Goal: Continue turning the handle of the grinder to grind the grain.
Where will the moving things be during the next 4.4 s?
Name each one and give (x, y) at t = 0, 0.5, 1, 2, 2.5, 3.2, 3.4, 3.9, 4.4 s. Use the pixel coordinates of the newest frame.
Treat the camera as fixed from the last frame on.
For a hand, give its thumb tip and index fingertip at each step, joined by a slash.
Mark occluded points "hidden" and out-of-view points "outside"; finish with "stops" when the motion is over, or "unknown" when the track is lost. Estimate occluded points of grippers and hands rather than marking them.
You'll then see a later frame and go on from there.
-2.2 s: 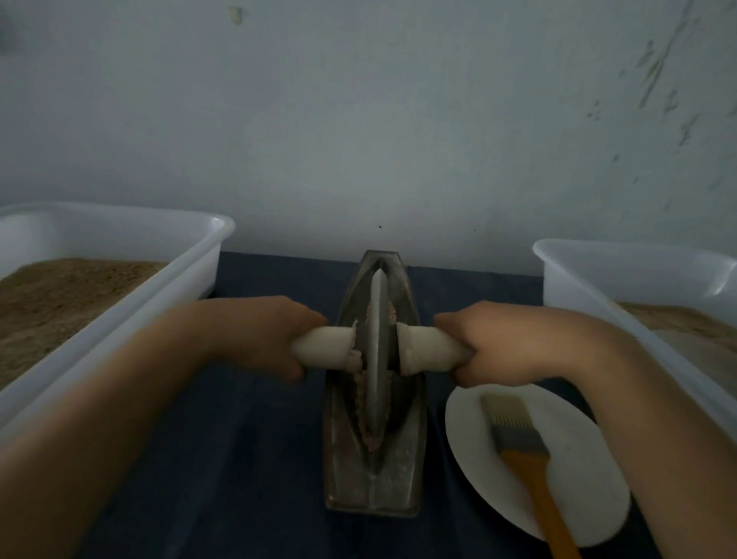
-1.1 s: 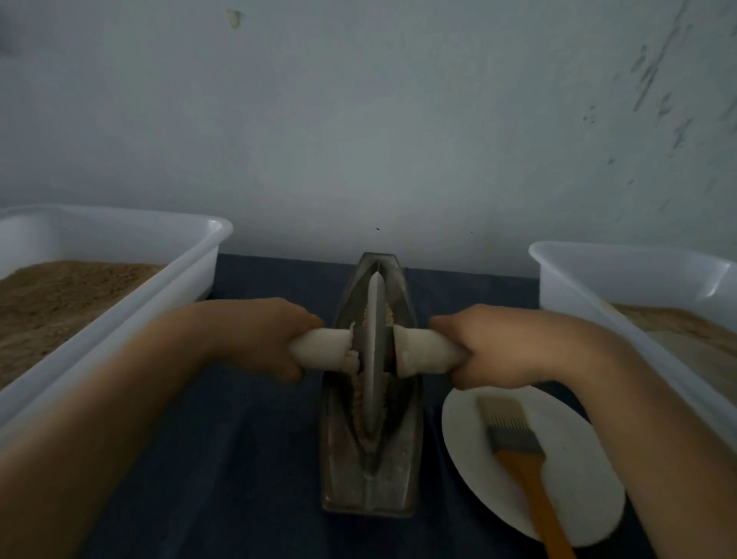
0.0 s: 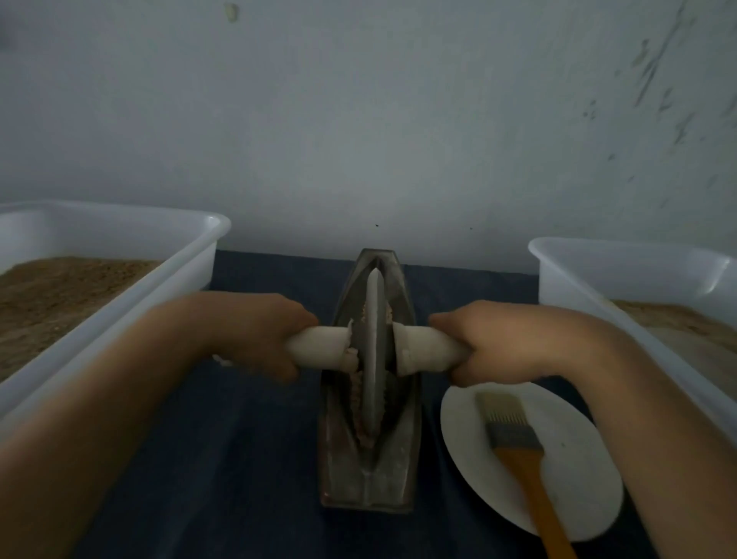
metal grinding wheel with white-wrapped handles: (374, 348) (377, 293) (374, 352) (377, 331) (377, 319) (375, 342) (373, 349) (377, 292) (376, 352)
left hand: (298, 376)/(317, 352) (328, 297)/(325, 272) (297, 385)/(317, 361) (310, 353)/(326, 327) (317, 332)/(327, 307) (305, 365)/(322, 342) (299, 378)/(322, 357) (324, 296)/(322, 271) (298, 384)/(320, 363)
right hand: (446, 373)/(442, 363) (429, 301)/(421, 282) (447, 377)/(439, 364) (437, 357)/(431, 340) (431, 345)/(427, 327) (444, 370)/(440, 360) (446, 377)/(442, 365) (431, 303)/(423, 284) (442, 379)/(426, 352)

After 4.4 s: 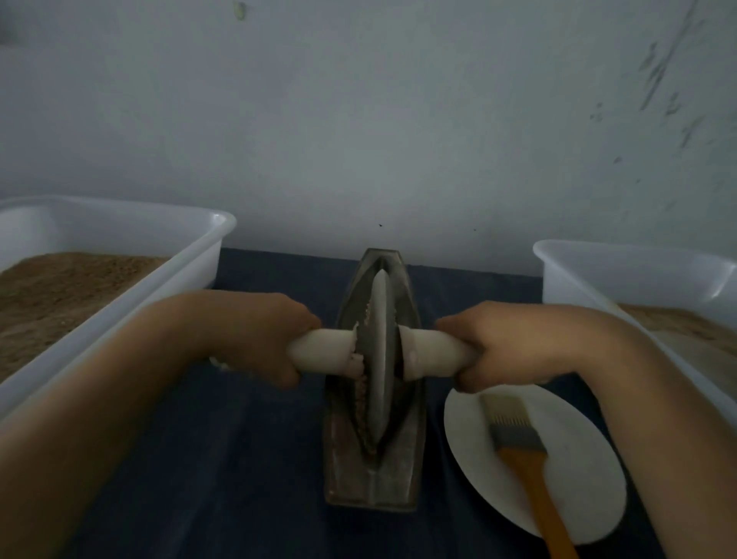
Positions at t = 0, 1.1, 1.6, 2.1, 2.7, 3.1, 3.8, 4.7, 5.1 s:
metal grinding wheel with white-wrapped handles: (380, 352) (379, 346) (384, 301) (381, 335) (382, 308) (382, 312) (383, 309) (380, 342) (383, 290)
left hand: (302, 382)/(324, 361) (304, 370)/(319, 352) (327, 305)/(329, 280) (313, 355)/(326, 330) (326, 314)/(325, 289) (327, 315)/(327, 288) (325, 315)/(325, 289) (305, 367)/(322, 338) (330, 292)/(325, 270)
right hand: (446, 379)/(430, 352) (451, 378)/(436, 361) (433, 310)/(428, 298) (445, 360)/(436, 346) (431, 314)/(425, 300) (437, 325)/(430, 310) (433, 320)/(430, 305) (445, 372)/(433, 358) (437, 304)/(427, 287)

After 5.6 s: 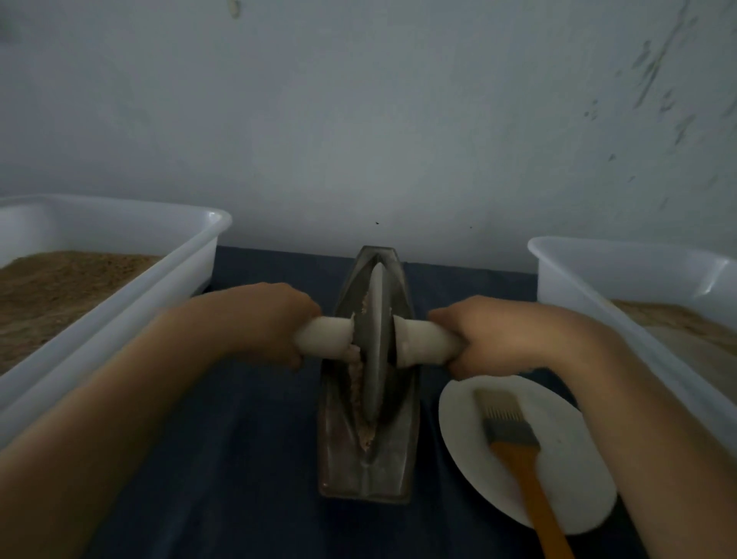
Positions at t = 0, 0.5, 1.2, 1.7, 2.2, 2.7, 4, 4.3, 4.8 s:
metal grinding wheel with white-wrapped handles: (375, 340) (378, 306) (379, 341) (379, 297) (378, 331) (378, 316) (383, 295) (379, 310) (375, 341)
left hand: (303, 363)/(316, 333) (318, 323)/(321, 297) (304, 361)/(320, 334) (323, 302)/(321, 281) (312, 348)/(322, 320) (316, 327)/(323, 303) (325, 295)/(323, 273) (321, 314)/(320, 290) (305, 363)/(323, 337)
right hand: (443, 363)/(431, 348) (429, 316)/(424, 302) (444, 374)/(436, 363) (427, 302)/(422, 292) (441, 358)/(433, 343) (432, 340)/(429, 323) (429, 304)/(424, 285) (426, 324)/(425, 310) (443, 374)/(435, 361)

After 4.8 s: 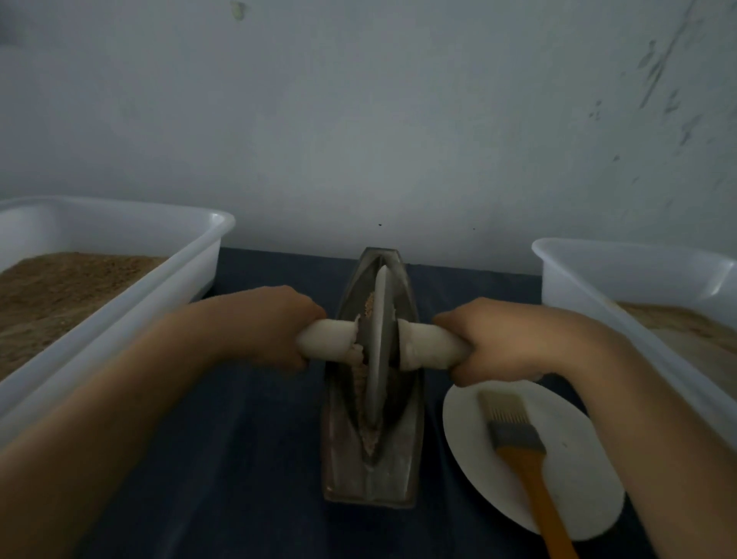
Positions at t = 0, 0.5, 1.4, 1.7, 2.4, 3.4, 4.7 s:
metal grinding wheel with white-wrapped handles: (379, 343) (382, 290) (383, 306) (381, 292) (378, 342) (385, 351) (383, 354)
left hand: (309, 365)/(326, 339) (328, 293)/(327, 270) (326, 306)/(324, 283) (330, 295)/(327, 274) (308, 367)/(323, 342) (307, 374)/(321, 347) (307, 383)/(324, 356)
right hand: (447, 377)/(439, 364) (432, 299)/(424, 281) (432, 319)/(429, 304) (432, 301)/(428, 286) (444, 372)/(440, 358) (453, 396)/(443, 375) (453, 399)/(445, 381)

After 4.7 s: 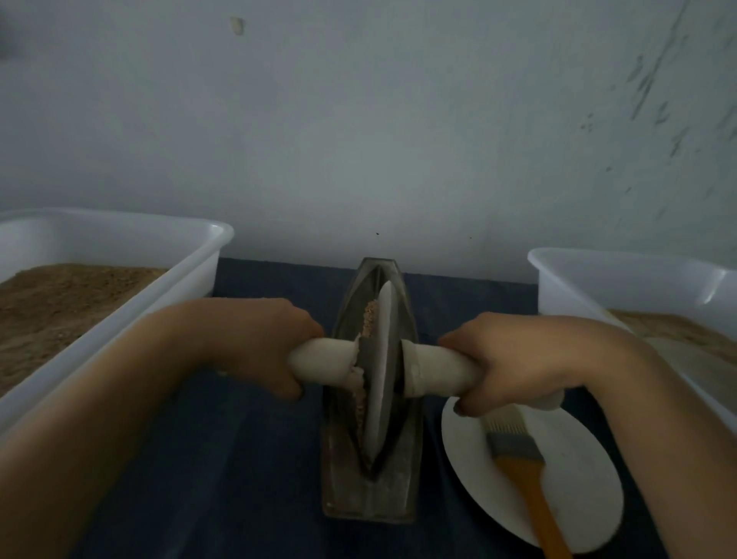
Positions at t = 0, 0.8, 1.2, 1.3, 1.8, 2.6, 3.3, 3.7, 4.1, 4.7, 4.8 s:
metal grinding wheel with white-wrapped handles: (381, 365) (381, 321) (378, 364) (378, 354) (380, 308) (379, 333) (382, 345) (379, 337) (380, 305) (385, 356) (384, 340)
left hand: (305, 395)/(322, 367) (322, 327)/(322, 303) (303, 396)/(320, 370) (307, 384)/(319, 363) (330, 314)/(329, 287) (313, 352)/(324, 325) (317, 360)/(328, 329) (318, 349)/(328, 322) (333, 308)/(331, 284) (317, 367)/(329, 344) (326, 344)/(332, 319)
right hand: (451, 410)/(443, 392) (431, 335)/(427, 322) (447, 397)/(441, 382) (445, 384)/(437, 372) (429, 317)/(423, 294) (430, 356)/(429, 336) (436, 375)/(432, 354) (432, 365)/(427, 345) (425, 312)/(422, 293) (447, 393)/(443, 374) (436, 369)/(436, 351)

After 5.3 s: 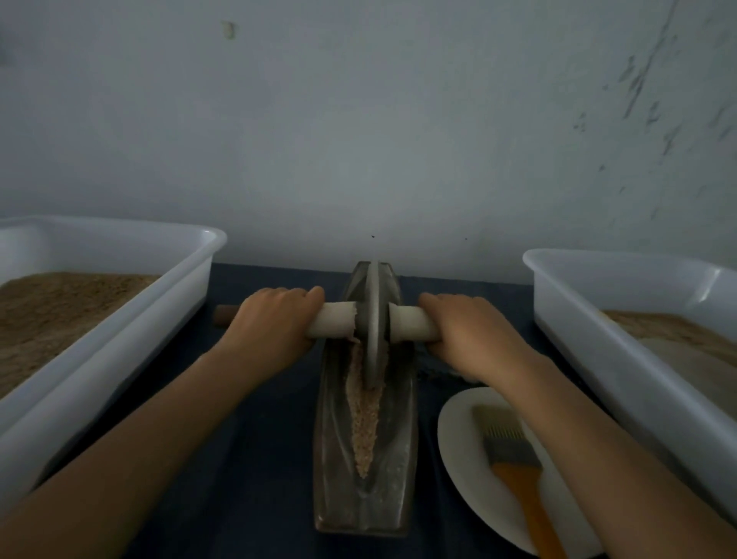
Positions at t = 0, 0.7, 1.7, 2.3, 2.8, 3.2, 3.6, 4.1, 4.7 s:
metal grinding wheel with white-wrapped handles: (373, 322) (376, 331) (375, 357) (374, 331) (369, 358) (374, 314) (374, 360) (374, 321) (373, 367)
left hand: (324, 322)/(320, 300) (324, 332)/(321, 307) (307, 376)/(319, 353) (316, 339)/(319, 310) (298, 385)/(316, 363) (320, 316)/(318, 296) (300, 383)/(320, 355) (315, 330)/(317, 303) (298, 391)/(316, 364)
right hand: (421, 330)/(421, 316) (422, 350)/(423, 331) (436, 391)/(432, 377) (426, 350)/(423, 335) (432, 388)/(434, 378) (418, 323)/(419, 308) (443, 398)/(437, 384) (422, 334)/(424, 322) (447, 407)/(442, 393)

